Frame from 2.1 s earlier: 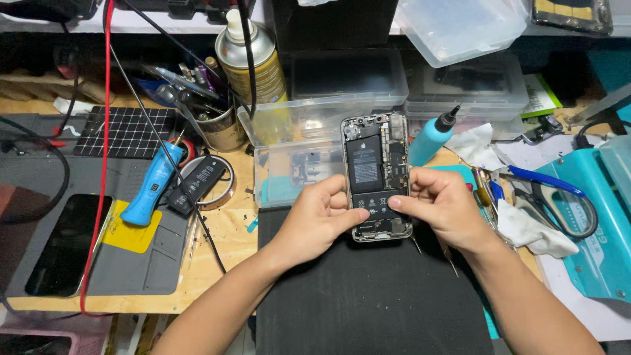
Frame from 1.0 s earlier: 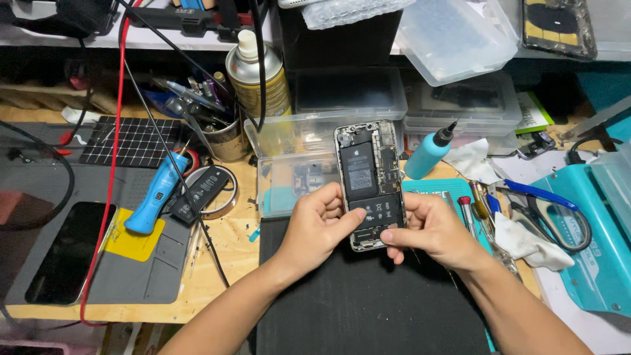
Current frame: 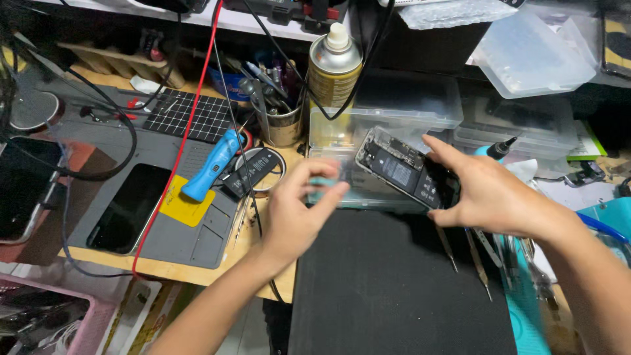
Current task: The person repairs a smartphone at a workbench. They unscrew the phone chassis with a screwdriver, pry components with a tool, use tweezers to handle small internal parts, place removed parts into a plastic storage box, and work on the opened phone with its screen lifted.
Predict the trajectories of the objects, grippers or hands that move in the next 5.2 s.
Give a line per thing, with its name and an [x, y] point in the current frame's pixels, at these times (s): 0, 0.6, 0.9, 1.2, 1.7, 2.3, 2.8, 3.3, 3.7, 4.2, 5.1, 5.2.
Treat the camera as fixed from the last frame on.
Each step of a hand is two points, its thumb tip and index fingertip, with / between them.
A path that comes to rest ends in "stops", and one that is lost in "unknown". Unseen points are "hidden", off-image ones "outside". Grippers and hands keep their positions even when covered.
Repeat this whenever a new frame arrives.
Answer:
opened smartphone with black battery: [407, 172] [362, 175] [364, 176] [377, 175] [374, 174] [374, 174] [384, 175] [405, 192] [409, 218] [498, 252] outside outside
clear plastic hinged box: [367, 177] [363, 168] [368, 172] [380, 169] [372, 175] [372, 177] [386, 178] [412, 192] [421, 220] [515, 256] outside outside
left hand: [341, 189]/[333, 176] [326, 130]/[320, 119] [351, 149]/[351, 138] [366, 154]/[361, 148] [364, 211]/[365, 161] [360, 208]/[364, 170] [368, 207]/[368, 165] [391, 237]/[406, 160] [374, 245]/[395, 174] [427, 270]/[469, 202] [540, 276]/[600, 201] [567, 272]/outside
right hand: [429, 217]/[420, 131] [398, 201]/[369, 148] [398, 198]/[370, 149] [396, 206]/[381, 160] [424, 200]/[422, 188] [402, 204]/[402, 196] [406, 216]/[400, 194] [413, 228]/[426, 173] [410, 255]/[410, 182] [469, 290]/[486, 208] outside outside

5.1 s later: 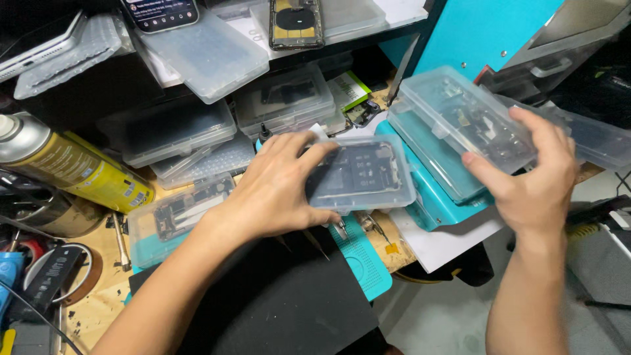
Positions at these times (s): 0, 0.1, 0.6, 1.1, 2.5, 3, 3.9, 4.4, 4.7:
opened smartphone with black battery: [353, 173] [369, 162] [375, 152] [382, 140] hidden hidden hidden hidden hidden
clear plastic hinged box: [350, 175] [369, 162] [364, 147] [360, 131] stops
clear plastic hinged parts box: [471, 120] [482, 111] [397, 127] [233, 229] [223, 274] [219, 278] [222, 274] [231, 273] [233, 275]
stripped phone rear housing: [477, 122] [486, 113] [398, 129] [229, 231] [202, 281] [190, 287] [156, 296] stops
left hand: [335, 222]/[333, 144] [352, 207]/[355, 130] [390, 182]/[393, 150] [177, 228]/[202, 204] [183, 290]/[181, 242] [190, 343]/[159, 252] [183, 312]/[156, 261] [232, 282]/[224, 272] [232, 279]/[223, 269]
right hand: [465, 154]/[512, 114] [488, 152]/[535, 104] [412, 192]/[479, 95] [290, 268]/[268, 184] [265, 311]/[210, 251] [245, 299]/[207, 246] [219, 203]/[198, 168] [238, 219]/[227, 206] [250, 217]/[239, 211]

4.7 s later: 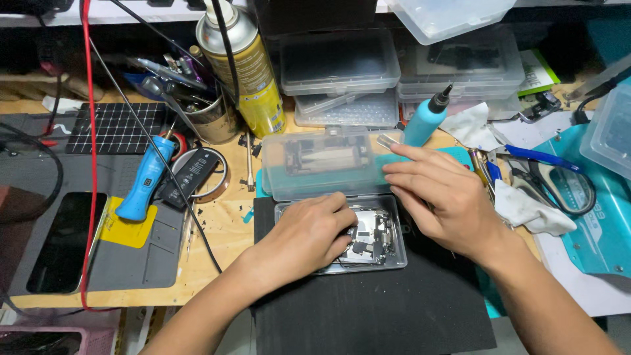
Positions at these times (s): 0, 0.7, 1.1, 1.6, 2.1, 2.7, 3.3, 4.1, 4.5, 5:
small black phone component: hidden hidden hidden [347, 229] [346, 230] [345, 229] [345, 229] [361, 229] [378, 210] [373, 215]
left hand: [349, 242]/[343, 229] [339, 227]/[335, 218] [303, 222]/[301, 214] [308, 233]/[309, 223] [328, 235]/[334, 224] [337, 239]/[337, 219] [334, 226]/[334, 219] [345, 242]/[345, 220] [362, 224]/[363, 196] [363, 229]/[364, 207]
right hand: [397, 188]/[392, 179] [368, 231]/[364, 220] [355, 238]/[350, 230] [370, 254]/[370, 243] [356, 241]/[369, 225] [353, 240]/[366, 233] [355, 238]/[365, 230] [369, 235]/[373, 219] [396, 206]/[379, 210] [397, 208]/[379, 213]

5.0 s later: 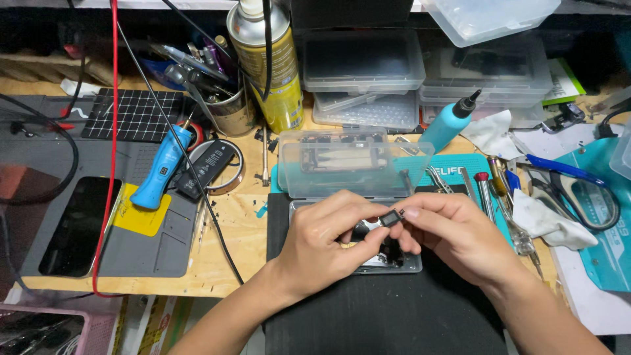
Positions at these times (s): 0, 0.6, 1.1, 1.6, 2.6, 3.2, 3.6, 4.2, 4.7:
black flex cable assembly: hidden [396, 242] [396, 242] [394, 235] [433, 215] [424, 231] [365, 228] [352, 203] [366, 206]
curved metal tweezers: [439, 181] [439, 181] [439, 181] [439, 181] [439, 181] [444, 193] [451, 194] [474, 168] [454, 218]
left hand: [382, 231]/[385, 210] [359, 220]/[360, 217] [367, 255]/[362, 245] [378, 251]/[374, 232] [429, 220]/[429, 208] [407, 231]/[407, 222] [358, 234]/[365, 216] [345, 202]/[348, 191] [363, 210]/[370, 203]
right hand: [414, 212]/[395, 216] [419, 217]/[417, 205] [405, 248]/[405, 231] [414, 222]/[414, 227] [499, 210]/[499, 199] [455, 202]/[462, 199] [482, 223]/[457, 202] [499, 182]/[471, 162] [438, 223]/[446, 210]

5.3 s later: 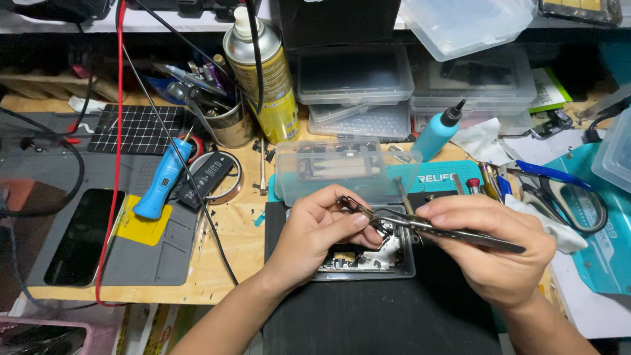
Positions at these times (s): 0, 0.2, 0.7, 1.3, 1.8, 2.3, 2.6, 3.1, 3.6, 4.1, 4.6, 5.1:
black flex cable assembly: [363, 213] [361, 213] [371, 224] [368, 229] [370, 236] [372, 234] [369, 236] [373, 234] [380, 247] [378, 257] [379, 257] [383, 252]
curved metal tweezers: [446, 232] [441, 232] [451, 242] [451, 245] [447, 248] [448, 252] [443, 253] [450, 256] [455, 277] [461, 289] [464, 285] [466, 276]
left hand: [360, 216]/[366, 210] [360, 218]/[366, 212] [366, 229]/[374, 220] [364, 236]/[370, 230] [367, 240]/[371, 230] [369, 241]/[373, 231] [364, 242]/[368, 232] [365, 237]/[368, 230] [369, 249]/[372, 241] [366, 258]/[370, 249] [366, 258]/[371, 251] [370, 253]/[375, 246]
right hand: [428, 230]/[440, 216] [426, 233]/[435, 218] [418, 237]/[423, 227] [416, 243]/[427, 239] [411, 245]/[419, 239] [410, 248]/[418, 240] [404, 250]/[415, 244] [405, 248]/[414, 242] [412, 272]/[419, 264] [411, 286]/[420, 276] [411, 280]/[424, 272] [415, 273]/[429, 266]

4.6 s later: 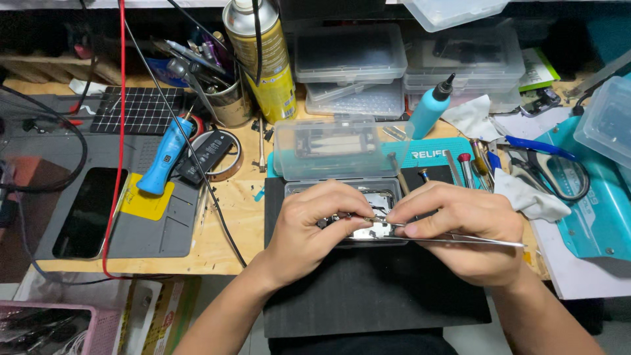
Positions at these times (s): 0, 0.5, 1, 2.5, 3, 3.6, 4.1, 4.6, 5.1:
black flex cable assembly: [373, 219] [376, 215] [373, 214] [369, 215] [371, 214] [371, 215] [371, 209] [376, 185] [359, 177]
curved metal tweezers: [451, 240] [453, 234] [446, 230] [447, 237] [445, 238] [441, 238] [440, 224] [443, 191] [420, 182]
left hand: [361, 221]/[365, 214] [365, 217]/[369, 210] [364, 217]/[367, 208] [359, 218]/[364, 212] [361, 217]/[366, 209] [359, 219]/[363, 210] [359, 212]/[362, 204] [364, 188]/[366, 179] [350, 182]/[351, 173]
right hand: [403, 239]/[414, 229] [407, 233]/[419, 224] [401, 230]/[413, 224] [404, 233]/[410, 224] [402, 234]/[412, 225] [398, 234]/[407, 225] [401, 221]/[407, 215] [407, 194]/[413, 188] [391, 184]/[393, 176]

